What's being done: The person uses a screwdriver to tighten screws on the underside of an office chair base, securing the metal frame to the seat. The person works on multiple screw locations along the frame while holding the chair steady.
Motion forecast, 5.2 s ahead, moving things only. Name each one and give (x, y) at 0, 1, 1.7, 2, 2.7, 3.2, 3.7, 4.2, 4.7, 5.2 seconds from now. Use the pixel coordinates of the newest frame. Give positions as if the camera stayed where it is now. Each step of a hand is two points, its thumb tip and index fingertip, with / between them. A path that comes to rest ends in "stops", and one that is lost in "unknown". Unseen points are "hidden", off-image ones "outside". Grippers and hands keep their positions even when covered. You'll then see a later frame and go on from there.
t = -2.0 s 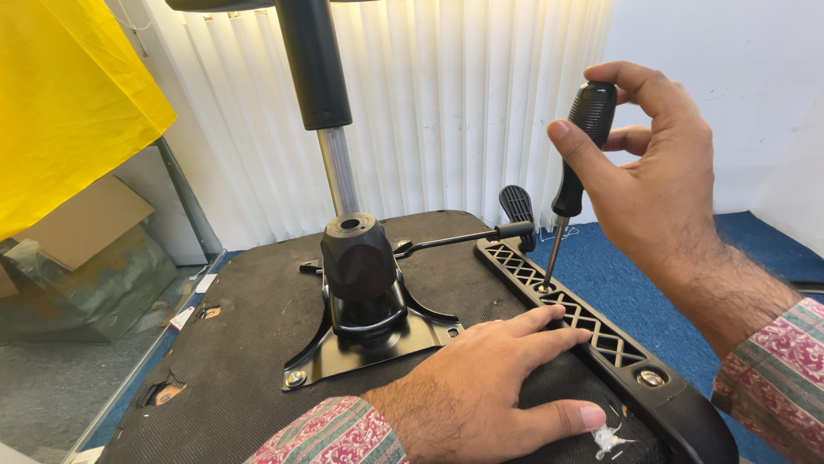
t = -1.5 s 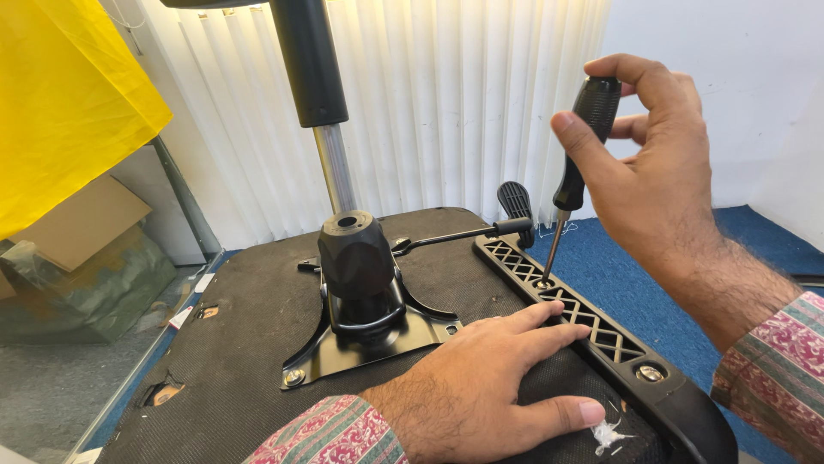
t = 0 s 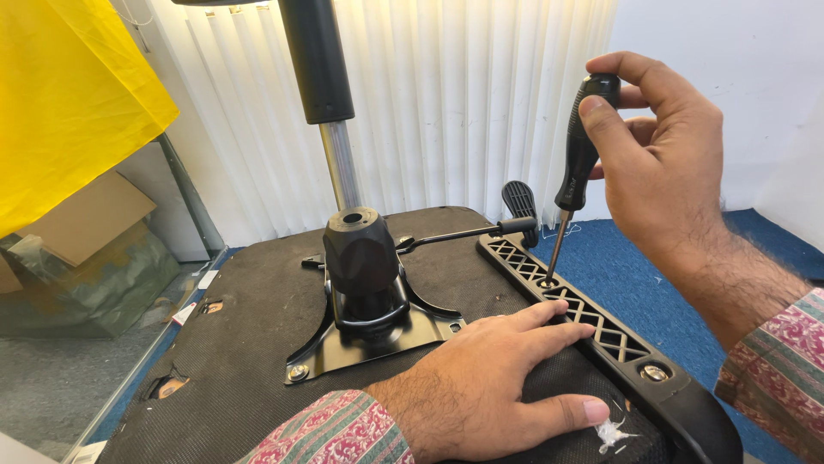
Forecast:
black-handled screwdriver: (577, 169) (572, 173) (570, 172) (569, 174) (568, 173) (569, 174) (560, 175) (562, 174) (565, 173) (572, 170)
right hand: (594, 108)/(594, 71) (569, 103)/(572, 74) (575, 118)/(586, 80) (563, 116)/(577, 81) (579, 109)/(572, 70) (564, 114)/(571, 73) (554, 120)/(556, 70) (554, 123)/(559, 79) (569, 118)/(571, 73) (562, 126)/(580, 66)

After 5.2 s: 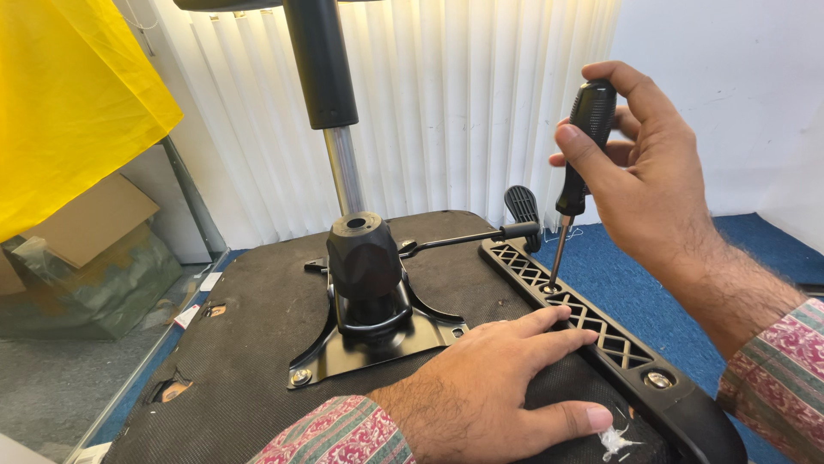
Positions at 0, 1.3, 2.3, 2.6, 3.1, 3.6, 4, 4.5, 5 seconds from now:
black-handled screwdriver: (577, 175) (569, 177) (549, 172) (538, 163) (517, 123) (508, 122) (505, 138) (507, 145) (505, 150)
left hand: (601, 425)/(584, 338) (599, 423)/(584, 340) (588, 376)/(572, 326) (590, 349)/(566, 328) (580, 328)/(572, 332) (568, 321)/(569, 323) (574, 322)/(574, 326) (580, 331)/(579, 332) (584, 334)/(567, 324)
right hand: (567, 132)/(585, 72) (553, 157)/(568, 106) (540, 165)/(567, 133) (526, 149)/(549, 117) (510, 97)/(515, 84) (498, 101)/(499, 87) (494, 122)/(497, 106) (497, 130)/(500, 114) (494, 138)/(498, 116)

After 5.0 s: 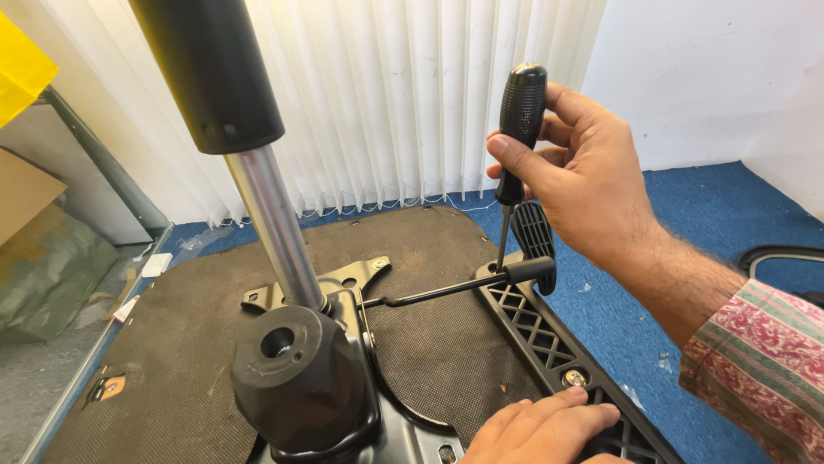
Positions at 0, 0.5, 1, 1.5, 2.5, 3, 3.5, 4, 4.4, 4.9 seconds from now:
left hand: (625, 453)/(593, 414) outside/(619, 460) outside/(623, 462) outside/(627, 462) (540, 428)/(488, 302) (515, 363)/(471, 276) (538, 370)/(472, 271) (563, 387)/(470, 278) stops
right hand: (500, 145)/(504, 105) (501, 140)/(508, 107) (504, 139)/(509, 113) (500, 139)/(507, 107) (501, 134)/(504, 103) (501, 136)/(503, 105) (501, 134)/(502, 106) (502, 138)/(505, 106) (501, 139)/(494, 104) (505, 132)/(485, 89)

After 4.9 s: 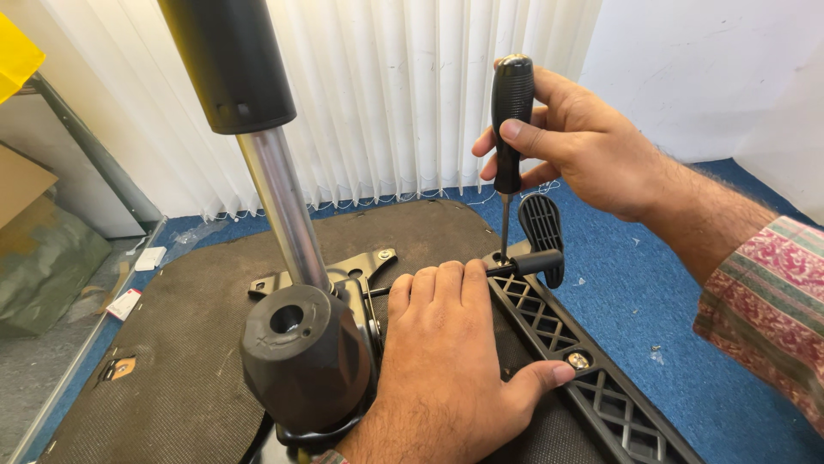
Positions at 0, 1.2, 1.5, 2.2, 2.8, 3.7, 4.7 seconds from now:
black-handled screwdriver: (509, 156) (528, 153) (517, 155) (519, 148) (529, 147) stops
left hand: (565, 373)/(472, 262) (572, 371)/(473, 267) (570, 374)/(470, 265) (569, 370)/(471, 262) (572, 368)/(469, 263) (544, 355)/(476, 264) (543, 356)/(474, 267)
right hand: (509, 121)/(489, 79) (515, 108)/(527, 53) (512, 106)/(502, 61) (509, 91)/(504, 44) (537, 75)/(538, 35) (511, 100)/(520, 52) (512, 95)/(528, 53)

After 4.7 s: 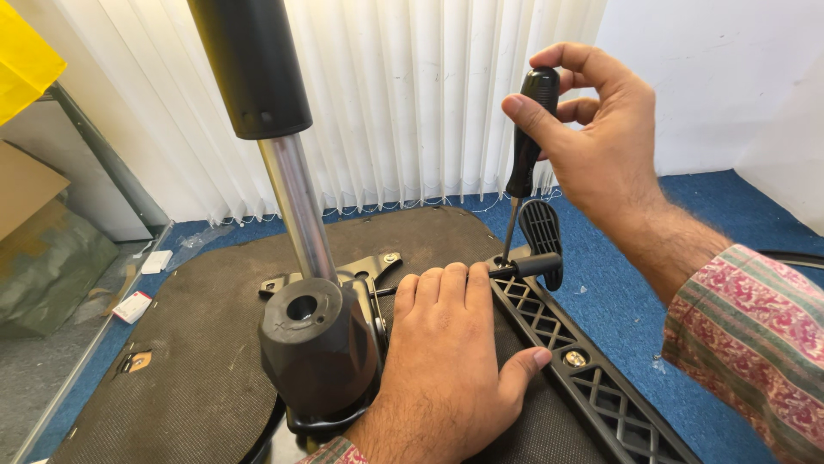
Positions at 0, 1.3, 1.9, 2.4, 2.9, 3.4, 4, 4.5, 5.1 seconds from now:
right hand: (512, 105)/(528, 66) (513, 106)/(531, 67) (533, 101)/(524, 71) (518, 95)/(520, 69) (524, 94)/(533, 64) (514, 103)/(531, 64) (511, 95)/(528, 67) (523, 87)/(523, 60) (533, 84)/(523, 65)

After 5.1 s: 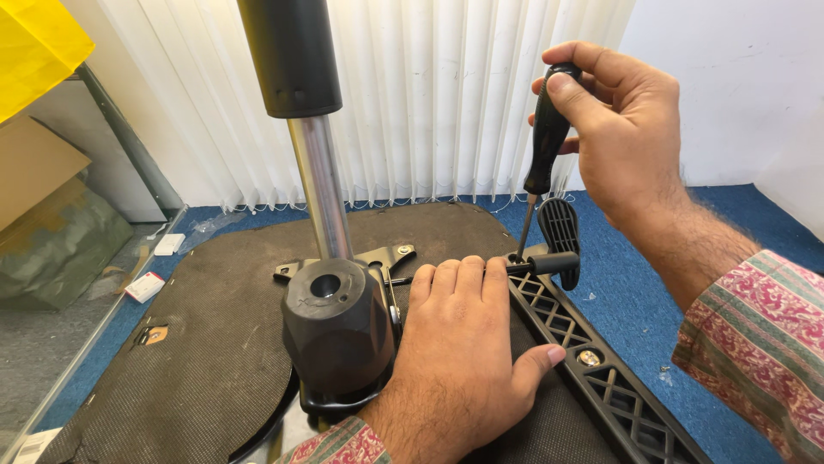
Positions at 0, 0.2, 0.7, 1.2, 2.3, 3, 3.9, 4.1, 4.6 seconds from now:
right hand: (561, 83)/(550, 64) (544, 73)/(546, 67) (550, 80)/(553, 72) (542, 104)/(564, 81) (561, 78)/(544, 58) (553, 90)/(562, 64) (547, 95)/(557, 61) (579, 91)/(574, 52) (568, 109)/(573, 53)

